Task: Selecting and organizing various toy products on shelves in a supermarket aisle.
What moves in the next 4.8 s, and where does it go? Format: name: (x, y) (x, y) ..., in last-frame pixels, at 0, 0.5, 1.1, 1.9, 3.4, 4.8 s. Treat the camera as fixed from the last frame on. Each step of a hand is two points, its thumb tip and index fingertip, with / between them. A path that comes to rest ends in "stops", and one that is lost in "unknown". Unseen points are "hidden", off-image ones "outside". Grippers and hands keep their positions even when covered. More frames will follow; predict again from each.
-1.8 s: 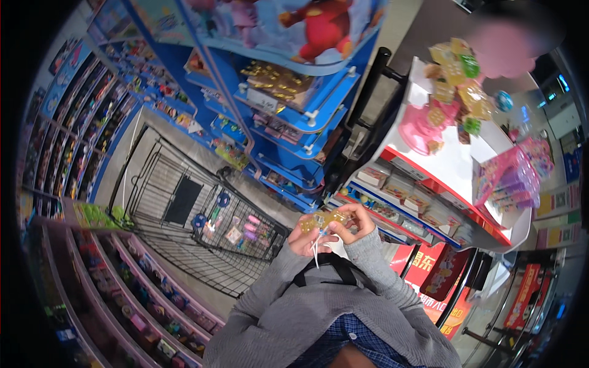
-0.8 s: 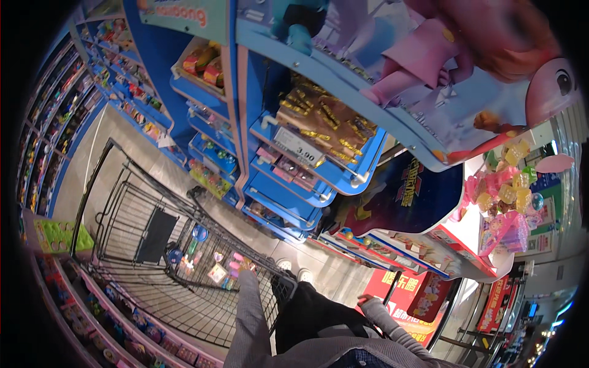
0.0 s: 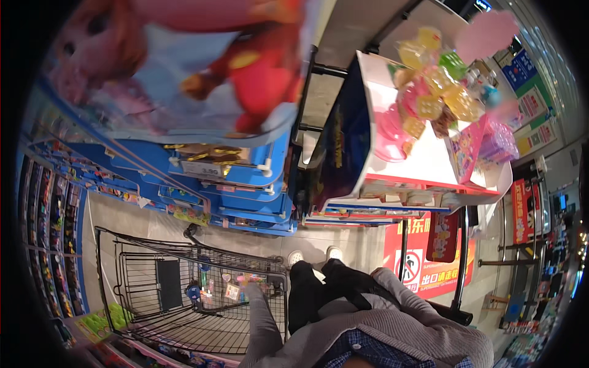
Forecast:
clear candy box with pink label: hidden hidden hidden hidden (374, 242) (387, 243)
left hand: (250, 280)/(252, 280) (245, 273)/(243, 271) (342, 233)/(341, 232) (330, 238)/(329, 237) (368, 245)/(367, 232) (383, 243)/(381, 234)
right hand: (370, 276)/(368, 276) (387, 266)/(385, 265) (400, 249)/(398, 247) (439, 207)/(444, 197) (433, 201)/(437, 189) (410, 218)/(413, 209)

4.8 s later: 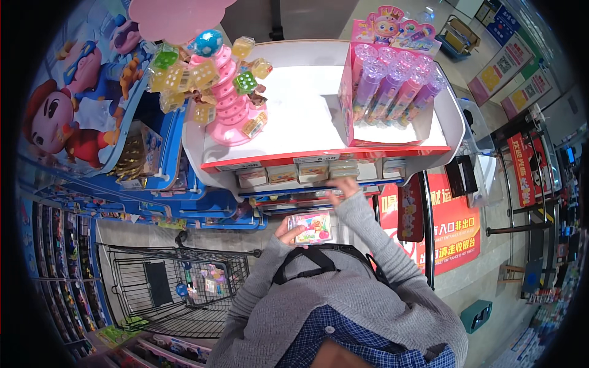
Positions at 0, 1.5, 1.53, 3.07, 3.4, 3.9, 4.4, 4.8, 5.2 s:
clear candy box with pink label: (309, 227) hidden hidden (312, 242) hidden hidden hidden hidden hidden
clear candy box with yellow fruit label: (343, 170) (304, 229) (304, 230) (338, 244) (282, 263) (193, 290) (233, 288) stops
left hand: (301, 228)/(303, 218) (291, 236)/(290, 224) (291, 237)/(290, 225) (321, 246)/(313, 233) (280, 256)/(272, 244) (207, 286)/(204, 280) (238, 279)/(237, 276) (244, 283)/(244, 280) (238, 282)/(240, 279)
right hand: (331, 198)/(333, 187) (317, 183)/(319, 172) (317, 180)/(319, 169) (334, 231)/(333, 216) (286, 250)/(284, 235) (246, 267)/(242, 255) (281, 270)/(282, 266) (283, 270)/(284, 267) (284, 246)/(284, 240)

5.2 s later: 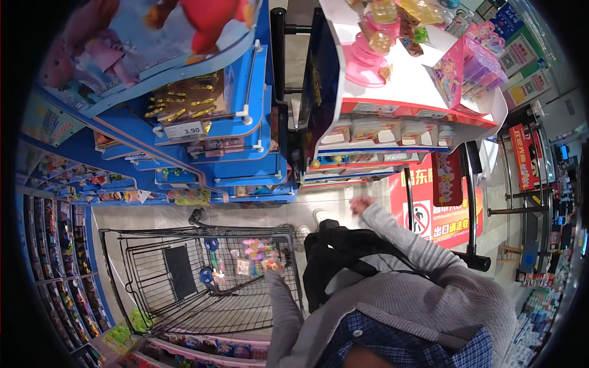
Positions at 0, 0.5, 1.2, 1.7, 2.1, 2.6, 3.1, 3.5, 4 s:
clear candy box with yellow fruit label: (271, 264) (279, 273) stops
clear candy box with yellow fruit label: hidden (362, 133) (333, 219) (323, 229) (319, 230) (332, 231) hidden hidden hidden
clear candy box with colorful label: hidden hidden (371, 129) (362, 130) (368, 147) (331, 224) (328, 236) (334, 235) (331, 231)
left hand: (268, 261)/(269, 258) (246, 252)/(245, 249) (320, 218)/(313, 206) (317, 230)/(315, 220) (316, 231)/(312, 222) (315, 230)/(310, 217) (308, 240)/(302, 230) (311, 238)/(306, 227) (310, 236)/(305, 228)
right hand: (356, 208)/(353, 202) (371, 141)/(371, 129) (346, 214)/(342, 206) (366, 136)/(367, 121) (365, 149)/(366, 145) (332, 208)/(330, 202) (337, 135)/(334, 119) (336, 133)/(333, 122) (350, 142)/(351, 133)

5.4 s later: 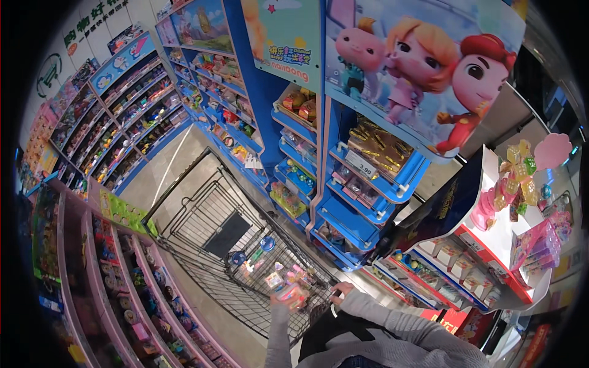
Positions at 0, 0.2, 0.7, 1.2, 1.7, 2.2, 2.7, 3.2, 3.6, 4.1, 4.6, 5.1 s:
left hand: (296, 299)/(286, 292) (281, 310)/(272, 305) (288, 319)/(287, 316) (286, 313)/(279, 309) (296, 304)/(289, 303) (323, 300)/(309, 294) (321, 298)/(312, 289) (323, 302)/(321, 294) (326, 302)/(325, 289) (344, 307)/(338, 297) (357, 318)/(351, 308) (363, 320)/(356, 309)
right hand: (330, 298)/(331, 290) (316, 306)/(318, 302) (320, 309)/(322, 305) (319, 309)/(322, 305) (315, 304)/(316, 302) (377, 319)/(379, 318) (394, 354)/(393, 355) (387, 340)/(389, 341) (389, 334)/(391, 334) (425, 290)/(433, 282) (422, 277)/(424, 272) (427, 281)/(428, 278)

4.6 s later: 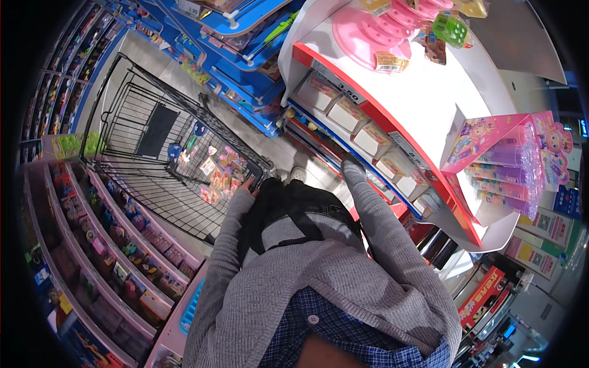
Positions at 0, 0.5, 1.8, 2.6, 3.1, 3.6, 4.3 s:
bunch of small green and pink candy tubes: hidden hidden (265, 181) (279, 184) (269, 178) (266, 179) (276, 181)
left hand: (257, 190)/(252, 178) (263, 194)/(257, 180) (267, 178)/(273, 165) (279, 174)/(284, 168) (270, 178)/(273, 165) (266, 181)/(269, 170) (274, 176)/(282, 170)
right hand: (345, 153)/(351, 148) (350, 160)/(353, 157) (340, 155)/(343, 153) (288, 175)/(287, 176) (335, 152)/(341, 152) (339, 147)/(342, 149) (287, 171)/(292, 175)

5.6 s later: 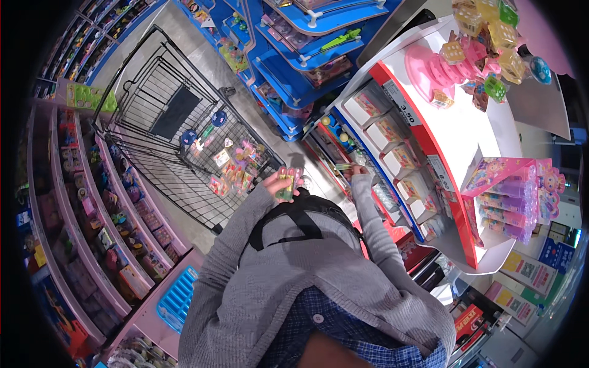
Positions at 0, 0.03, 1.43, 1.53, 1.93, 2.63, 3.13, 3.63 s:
bunch of small green and pink candy tubes: (288, 183) (287, 183) (266, 177) (268, 177) (268, 173) (268, 173) hidden hidden
left hand: (290, 180)/(296, 171) (289, 180)/(295, 171) (270, 178)/(270, 175) (271, 175)/(272, 174) (270, 176)/(271, 176) (267, 170)/(266, 168) (257, 191)/(258, 192) (250, 186)/(248, 186)
right hand: (355, 164)/(356, 167) (349, 164)/(348, 168) (329, 199)/(327, 200) (335, 205)/(333, 205) (337, 219)/(335, 218) (338, 220)/(336, 218) (343, 229)/(340, 231) (334, 233)/(335, 233)

